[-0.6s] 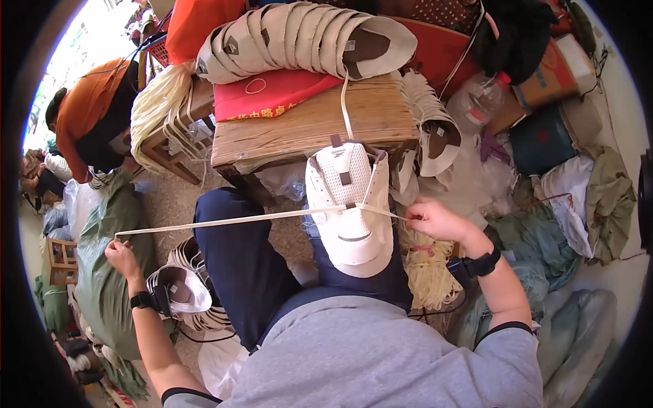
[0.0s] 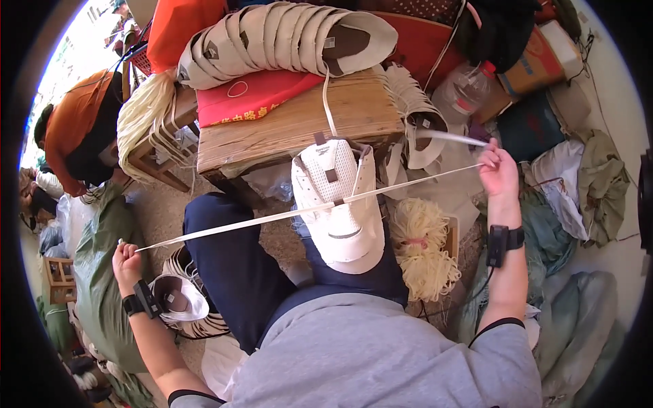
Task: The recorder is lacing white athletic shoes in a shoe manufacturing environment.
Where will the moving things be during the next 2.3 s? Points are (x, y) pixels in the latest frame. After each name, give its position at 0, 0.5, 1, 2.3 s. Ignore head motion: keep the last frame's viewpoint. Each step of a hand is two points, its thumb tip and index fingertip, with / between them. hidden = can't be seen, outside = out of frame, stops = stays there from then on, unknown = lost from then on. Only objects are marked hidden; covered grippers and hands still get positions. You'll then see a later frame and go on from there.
left hand: (121, 240)/(119, 247) (114, 245)/(113, 239) (298, 201)/(303, 203) (311, 214)/(321, 189)
right hand: (491, 148)/(489, 139) (494, 193)/(493, 192) (365, 194)/(363, 198) (366, 202)/(358, 185)

